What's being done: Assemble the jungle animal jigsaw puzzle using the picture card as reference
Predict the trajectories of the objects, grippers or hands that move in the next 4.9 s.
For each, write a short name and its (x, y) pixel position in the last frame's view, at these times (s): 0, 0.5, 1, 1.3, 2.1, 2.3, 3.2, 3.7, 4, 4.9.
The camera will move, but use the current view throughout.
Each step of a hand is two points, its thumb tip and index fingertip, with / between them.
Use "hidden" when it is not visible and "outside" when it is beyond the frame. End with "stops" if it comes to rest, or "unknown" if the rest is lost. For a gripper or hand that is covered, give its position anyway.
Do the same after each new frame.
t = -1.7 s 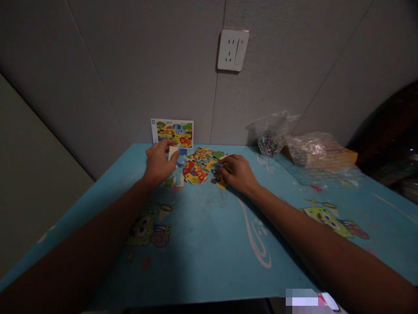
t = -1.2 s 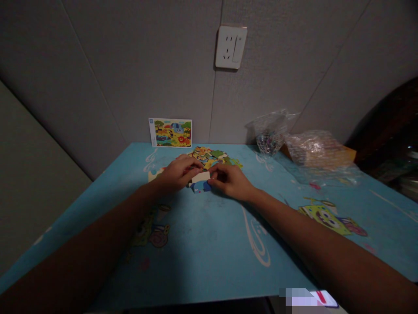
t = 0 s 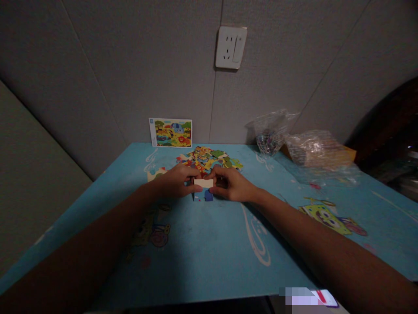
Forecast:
cream and blue elephant puzzle piece: (204, 189) (204, 189) (204, 192) (204, 193) (204, 195) (204, 197) stops
left hand: (200, 189)/(194, 187) (200, 190)/(194, 188) (201, 192)/(195, 190) (201, 194)/(198, 188) (202, 190)/(195, 190) (203, 190)/(196, 191) (200, 195)/(197, 195) (200, 194)/(196, 195) (200, 180)/(196, 173) (188, 162)/(177, 156)
right hand: (212, 192)/(208, 184) (211, 194)/(209, 184) (211, 197)/(210, 187) (213, 196)/(208, 187) (212, 200)/(211, 190) (211, 201)/(211, 190) (212, 202)/(212, 206) (216, 182)/(225, 187) (216, 183)/(222, 183) (218, 174)/(219, 173)

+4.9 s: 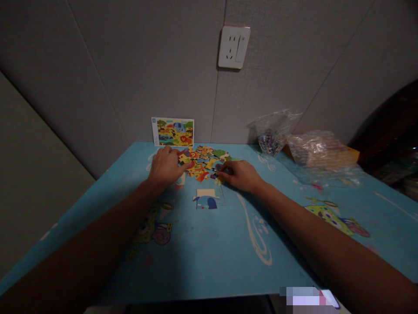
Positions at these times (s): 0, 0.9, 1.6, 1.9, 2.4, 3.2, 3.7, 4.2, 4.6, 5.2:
light blue puzzle piece with yellow tab: hidden hidden hidden hidden (212, 177) (216, 180) (223, 186) (223, 187) (224, 190) (228, 199)
left hand: (190, 161)/(179, 155) (201, 177)/(201, 165) (199, 174)/(200, 170) (197, 171)/(197, 174) (204, 174)/(203, 181) (206, 182)/(205, 181) (204, 209)/(209, 192) (202, 214)/(211, 190) (203, 211)/(210, 193) (202, 212)/(202, 193)
right hand: (220, 173)/(221, 173) (219, 175)/(220, 175) (217, 175)/(218, 175) (216, 176)/(218, 176) (220, 174)/(220, 175) (218, 177)/(219, 175) (226, 186)/(233, 181) (228, 191)/(220, 181) (229, 190)/(219, 183) (226, 197)/(225, 187)

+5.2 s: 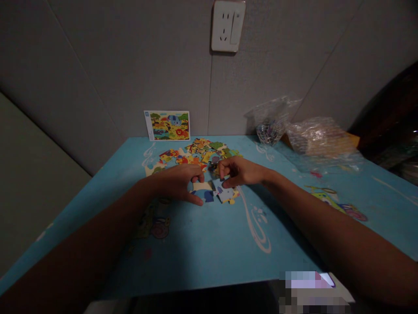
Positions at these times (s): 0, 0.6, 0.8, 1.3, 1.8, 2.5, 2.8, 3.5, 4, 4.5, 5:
light blue puzzle piece with yellow tab: (225, 191) (225, 200) (226, 200) (225, 202) (223, 191) (218, 165) (209, 166) (177, 155) (191, 150) hidden hidden
yellow and blue-gray puzzle piece: hidden hidden hidden hidden hidden hidden hidden hidden (205, 153) (186, 148) (186, 150)
left hand: (200, 205)/(200, 186) (202, 193)/(201, 185) (202, 193)/(201, 184) (202, 189)/(201, 184) (204, 190)/(201, 185) (204, 178)/(204, 154) (202, 173)/(206, 153) (183, 159)/(177, 147) (194, 159)/(192, 140) (187, 152)/(182, 143) (184, 152)/(180, 142)
right hand: (223, 189)/(223, 179) (221, 195)/(227, 187) (221, 197)/(226, 189) (221, 198)/(215, 185) (217, 185)/(215, 179) (217, 157)/(220, 158) (213, 160)/(213, 160) (214, 165)/(217, 161) (209, 165)/(212, 154) (213, 162)/(214, 151) (217, 162)/(217, 159)

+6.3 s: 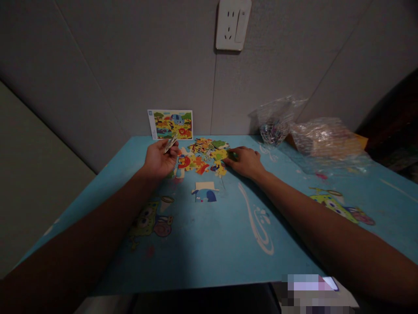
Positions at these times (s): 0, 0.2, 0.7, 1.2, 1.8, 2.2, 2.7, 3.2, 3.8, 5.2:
yellow and blue-gray puzzle piece: (170, 145) (173, 147) (198, 155) (198, 157) hidden hidden hidden hidden hidden hidden
green and yellow foliage puzzle piece: (232, 155) (231, 154) (217, 157) (210, 164) (216, 155) (215, 155) (208, 158) (207, 159) (163, 155) (157, 156)
left hand: (170, 142)/(173, 139) (173, 144)/(177, 139) (195, 149)/(197, 143) (207, 162)/(207, 146) (178, 155)/(170, 144) (175, 146)/(172, 133) (204, 147)/(207, 151) (206, 159)/(205, 149) (161, 151)/(160, 142) (193, 169)/(195, 151)
right hand: (225, 159)/(228, 152) (227, 159)/(229, 150) (211, 163)/(213, 141) (203, 174)/(199, 154) (213, 159)/(210, 147) (210, 162)/(208, 146) (203, 174)/(199, 150) (204, 171)/(203, 142) (212, 163)/(213, 146) (209, 168)/(210, 159)

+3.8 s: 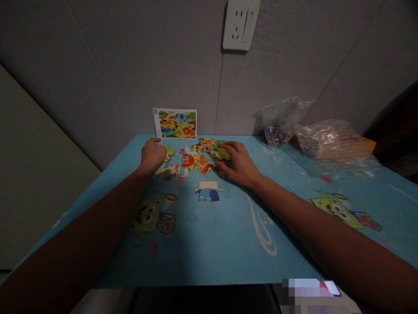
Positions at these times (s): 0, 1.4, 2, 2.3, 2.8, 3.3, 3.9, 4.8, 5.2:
orange lion puzzle piece: (188, 160) (190, 161) (169, 144) (170, 149) (157, 156) stops
cream, blue and pink puzzle piece: hidden hidden (186, 152) (186, 152) (186, 153) (189, 150) (210, 160) (207, 161) (206, 160)
left hand: (165, 150)/(164, 140) (197, 167)/(199, 150) (170, 148)/(161, 141) (172, 151)/(165, 147) (187, 156)/(185, 151) (187, 155)/(190, 143) (206, 161)/(205, 157) (199, 162)/(198, 162) (198, 163)/(197, 162)
right hand: (216, 163)/(217, 145) (213, 167)/(214, 158) (220, 162)/(220, 155) (223, 160)/(224, 155) (221, 161)/(222, 155) (221, 162)/(221, 155) (215, 164)/(213, 152) (217, 168)/(210, 151) (215, 170)/(210, 151)

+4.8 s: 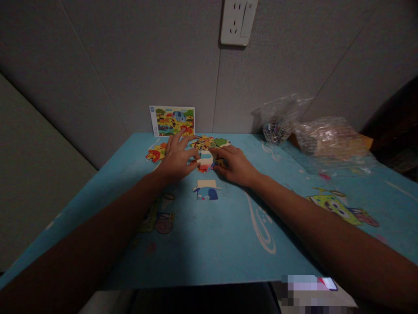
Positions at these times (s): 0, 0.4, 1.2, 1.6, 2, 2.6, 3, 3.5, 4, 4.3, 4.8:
cream, blue and pink puzzle piece: (205, 160) (205, 159) (196, 146) (171, 147) (169, 148) stops
yellow-green puzzle piece: hidden hidden hidden (221, 154) (219, 156) (209, 158) (201, 153) (196, 155) hidden hidden hidden
green and teal puzzle piece: hidden hidden hidden hidden hidden hidden (228, 153) (220, 149) (197, 150) (198, 150) (197, 156)
olive green puzzle piece: hidden hidden hidden hidden hidden hidden hidden (234, 155) (234, 155) (232, 149) (213, 157)
left hand: (197, 161)/(196, 161) (196, 161)/(195, 161) (188, 151)/(187, 148) (168, 150)/(161, 149) (183, 150)/(181, 138) (203, 170)/(205, 146) (195, 157)/(195, 144) (200, 162)/(198, 141) (198, 159)/(194, 141) (198, 160)/(193, 142) (201, 162)/(209, 144)
right hand: (215, 166)/(209, 149) (213, 169)/(208, 149) (220, 157)/(221, 137) (222, 158)/(228, 151) (225, 158)/(224, 153) (222, 163)/(212, 145) (225, 159)/(233, 141) (223, 162)/(227, 135) (226, 160)/(235, 143) (225, 157)/(232, 134) (210, 171)/(210, 140)

